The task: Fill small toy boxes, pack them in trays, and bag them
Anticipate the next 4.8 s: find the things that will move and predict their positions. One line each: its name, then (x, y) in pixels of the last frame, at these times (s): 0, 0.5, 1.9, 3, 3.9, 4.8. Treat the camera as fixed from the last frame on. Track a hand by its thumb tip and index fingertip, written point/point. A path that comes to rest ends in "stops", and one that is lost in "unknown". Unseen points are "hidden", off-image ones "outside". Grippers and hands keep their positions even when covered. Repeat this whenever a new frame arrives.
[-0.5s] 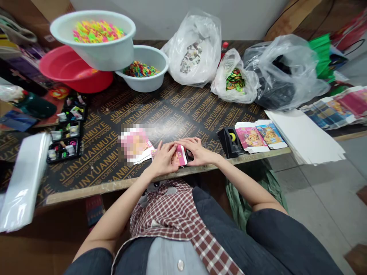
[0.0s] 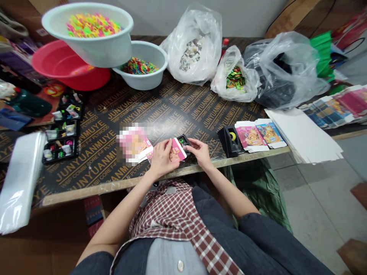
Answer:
pink printed toy box: (170, 151) (175, 151) (179, 159) (185, 154) (189, 152) (185, 154)
left hand: (176, 160)/(174, 139) (180, 160)/(180, 142) (173, 158)/(174, 160) (179, 156)/(195, 149) (179, 155)/(191, 147) (185, 166)/(191, 162)
right hand: (184, 147)/(185, 139) (191, 137)/(182, 137) (184, 152)/(184, 151) (236, 147)/(236, 149) (225, 156)/(221, 155) (193, 152)/(187, 156)

